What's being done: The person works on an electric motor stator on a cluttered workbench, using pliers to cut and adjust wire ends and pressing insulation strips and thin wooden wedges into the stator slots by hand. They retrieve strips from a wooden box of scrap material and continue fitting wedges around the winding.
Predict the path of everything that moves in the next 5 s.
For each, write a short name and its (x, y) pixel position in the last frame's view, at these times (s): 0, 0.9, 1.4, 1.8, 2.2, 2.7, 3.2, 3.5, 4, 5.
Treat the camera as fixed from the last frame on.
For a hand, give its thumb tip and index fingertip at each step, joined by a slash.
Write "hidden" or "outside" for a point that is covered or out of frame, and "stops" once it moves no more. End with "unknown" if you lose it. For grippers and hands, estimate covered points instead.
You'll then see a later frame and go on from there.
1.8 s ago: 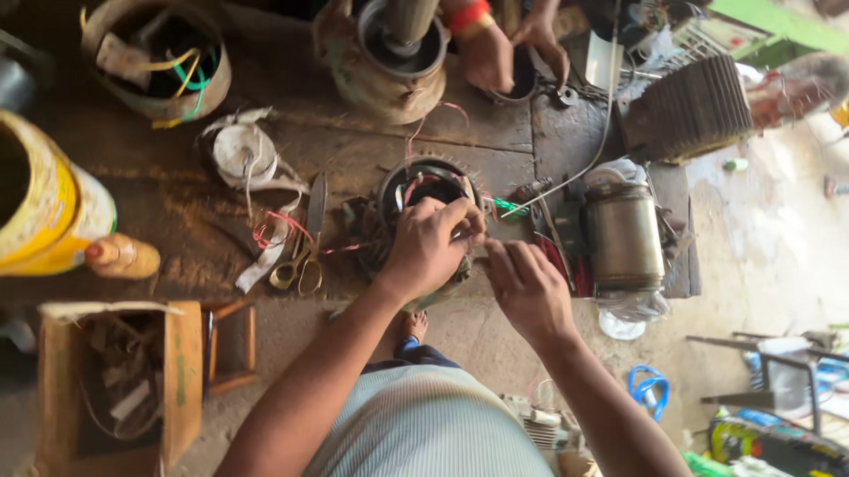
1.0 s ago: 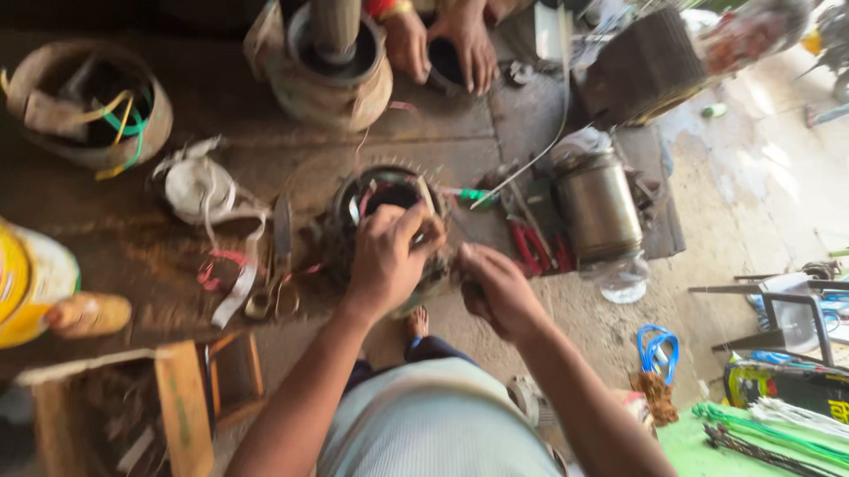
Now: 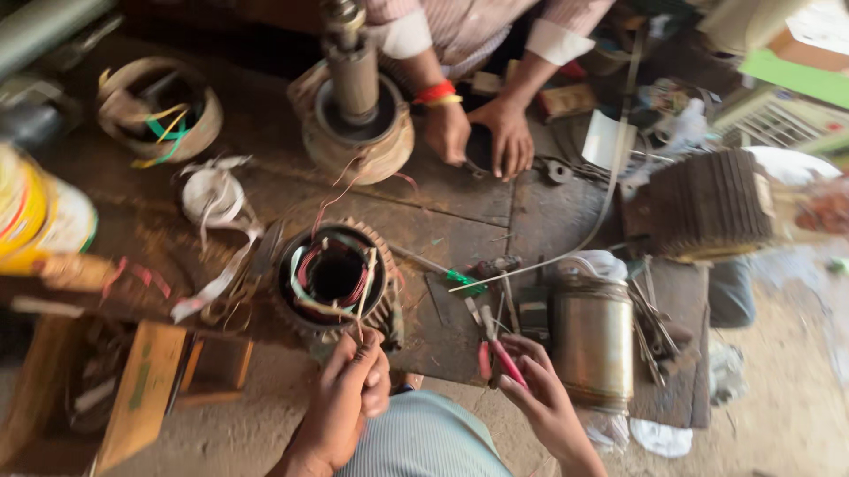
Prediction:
red-handled pliers: (494, 347) (384, 364) (389, 352) (391, 348) (386, 373) (403, 444) (347, 404) (344, 431) (359, 389) (354, 417)
left hand: (369, 335)/(382, 342) (341, 358)/(336, 350) (343, 369)/(339, 362) (292, 355)/(291, 351) (214, 366)/(219, 370) (288, 333)/(283, 315) (359, 325)/(346, 317) stops
right hand: (507, 379)/(502, 351) (422, 404)/(384, 367) (403, 380)/(399, 347) (388, 368)/(395, 358) (398, 397)/(395, 357) (399, 469)/(398, 461) (347, 437)/(366, 426) (334, 444)/(360, 413) (353, 421)/(369, 398) (349, 434)/(374, 388)

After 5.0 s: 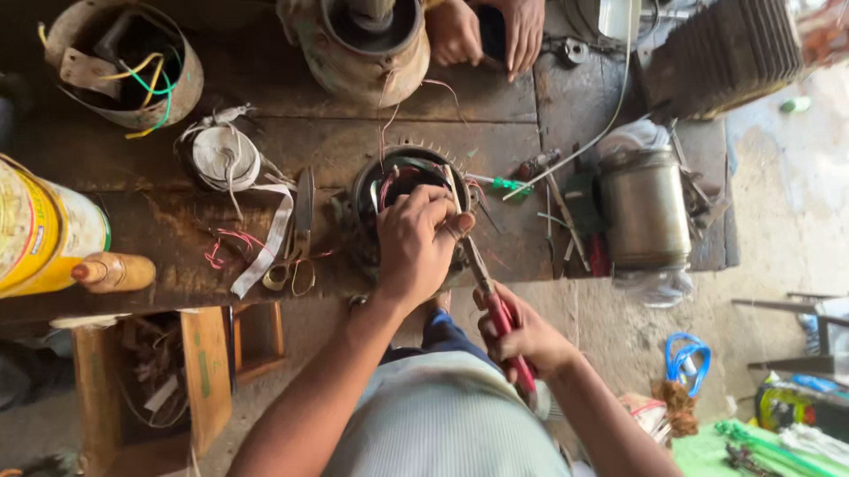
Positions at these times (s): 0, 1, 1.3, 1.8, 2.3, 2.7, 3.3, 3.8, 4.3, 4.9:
red-handled pliers: (497, 311) (495, 283) (490, 293) (496, 288) (493, 321) (494, 288) (539, 294) (528, 219) (542, 203) (543, 206)
left hand: (476, 224)/(458, 222) (474, 221)/(458, 218) (474, 222)/(459, 221) (474, 221)/(457, 218) (473, 224)/(457, 221) (475, 222)/(459, 219) (481, 229)/(460, 219) (431, 212)/(431, 210) (423, 239)/(419, 230) (419, 243)/(416, 227)
right hand: (487, 330)/(490, 287) (491, 306)/(506, 293) (478, 320)/(484, 312) (494, 312)/(507, 300) (501, 315)/(481, 335) (489, 313)/(504, 304) (541, 318)/(559, 322) (532, 240)/(544, 230) (540, 208)/(540, 199) (440, 232)/(424, 216)

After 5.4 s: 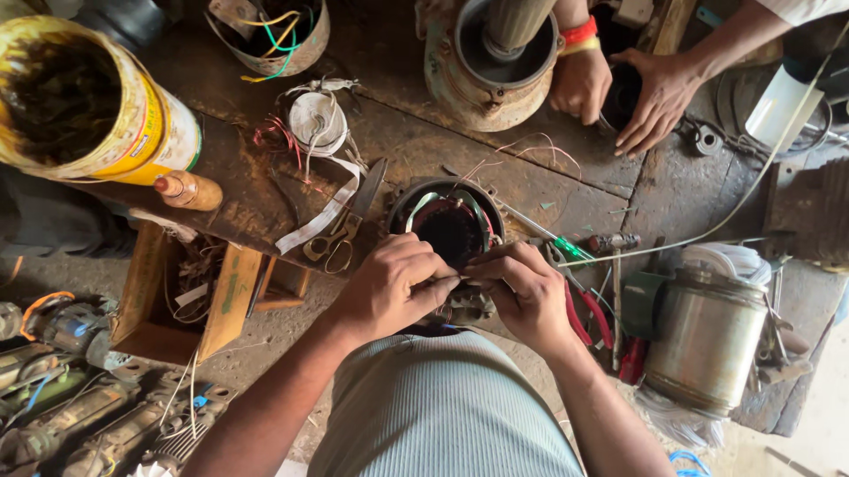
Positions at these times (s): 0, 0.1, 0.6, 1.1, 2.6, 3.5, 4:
left hand: (451, 287)/(444, 279) (451, 287)/(443, 283) (454, 281)/(442, 276) (451, 287)/(441, 280) (443, 278)/(446, 269) (452, 282)/(461, 269) (451, 284)/(459, 266)

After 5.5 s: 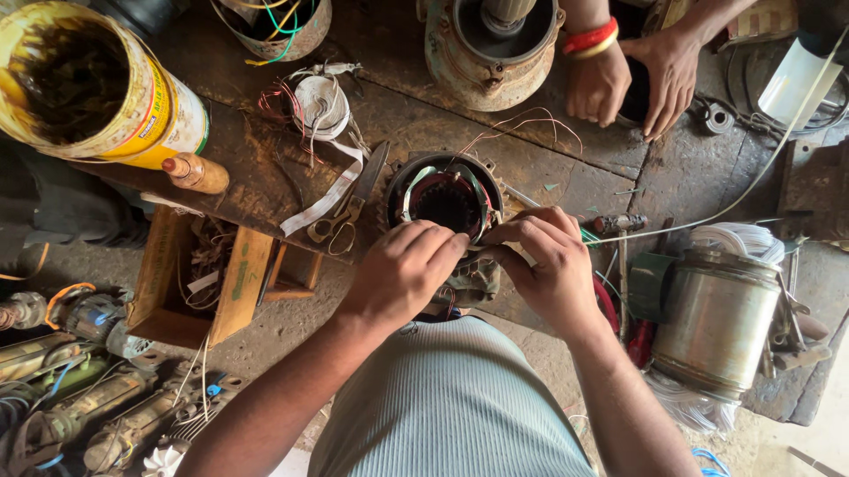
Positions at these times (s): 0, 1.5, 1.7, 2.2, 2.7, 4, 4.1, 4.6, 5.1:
finned motor stator with windings: (446, 212) (446, 212) (445, 212) (447, 218) (440, 220) (433, 231) (434, 229) (438, 233) (444, 229)
left hand: (451, 252)/(459, 233) (453, 254)/(456, 244) (443, 249)/(459, 232) (436, 249)/(447, 228) (402, 255)/(423, 252) (498, 232)/(493, 210) (495, 226)/(489, 207) (495, 218)/(488, 202) (349, 227)/(346, 236)
right hand: (487, 252)/(493, 235) (483, 254)/(489, 241) (484, 249)/(489, 239) (494, 254)/(501, 231) (484, 250)/(494, 251) (478, 251)/(497, 233) (477, 249)/(496, 231) (478, 254)/(493, 227) (466, 307)/(481, 291)

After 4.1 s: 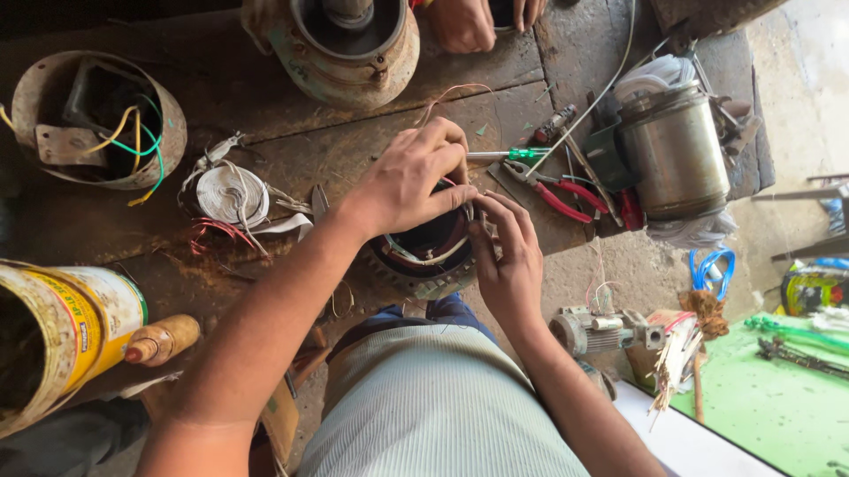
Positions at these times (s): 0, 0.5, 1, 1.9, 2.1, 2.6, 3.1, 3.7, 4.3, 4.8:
finned motor stator with windings: (422, 232) (425, 232) (420, 223) (463, 210) (451, 227) (466, 228) (465, 222) (458, 223) stops
left hand: (475, 195)/(456, 182) (468, 188)/(452, 178) (341, 280)/(342, 288) (437, 265)/(399, 239) (471, 292)/(417, 273) (461, 320)/(441, 303) (525, 257)/(510, 245) (506, 234)/(485, 221) (513, 228)/(511, 206) (515, 226)/(522, 194)
right hand: (472, 225)/(477, 198) (475, 228)/(472, 197) (485, 274)/(486, 252) (494, 120)/(443, 138) (441, 136)/(414, 157) (537, 168)/(521, 155) (527, 201)/(520, 156) (558, 206)/(551, 182) (536, 177)/(530, 170) (529, 164)/(524, 160)

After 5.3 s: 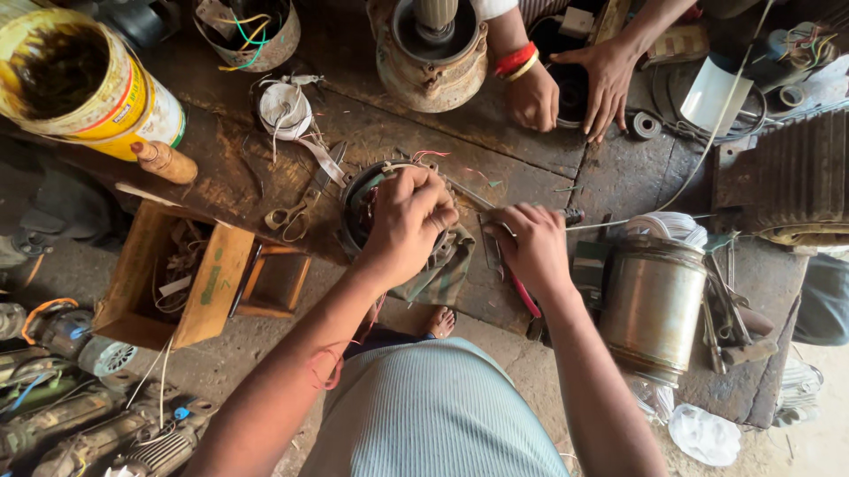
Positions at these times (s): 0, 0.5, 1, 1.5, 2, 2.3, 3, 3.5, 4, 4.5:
short thin metal blade: (494, 252) (464, 226) (477, 239) (477, 239) hidden hidden hidden hidden hidden hidden
left hand: (455, 214)/(446, 204) (435, 217)/(437, 207) (407, 210)/(399, 186) (396, 303)/(392, 294) (313, 221)/(310, 203) (331, 218)/(334, 191) (350, 260)/(365, 223) (303, 222)/(309, 206) (299, 196)/(320, 172) (367, 276)/(382, 263)
right hand: (487, 227)/(487, 209) (471, 208)/(461, 210) (788, 292)/(801, 284) (439, 314)/(435, 295) (354, 236)/(356, 215) (343, 222)/(355, 209) (331, 317)/(323, 292) (476, 368)/(513, 355) (449, 224)/(457, 195) (425, 302)/(429, 294)

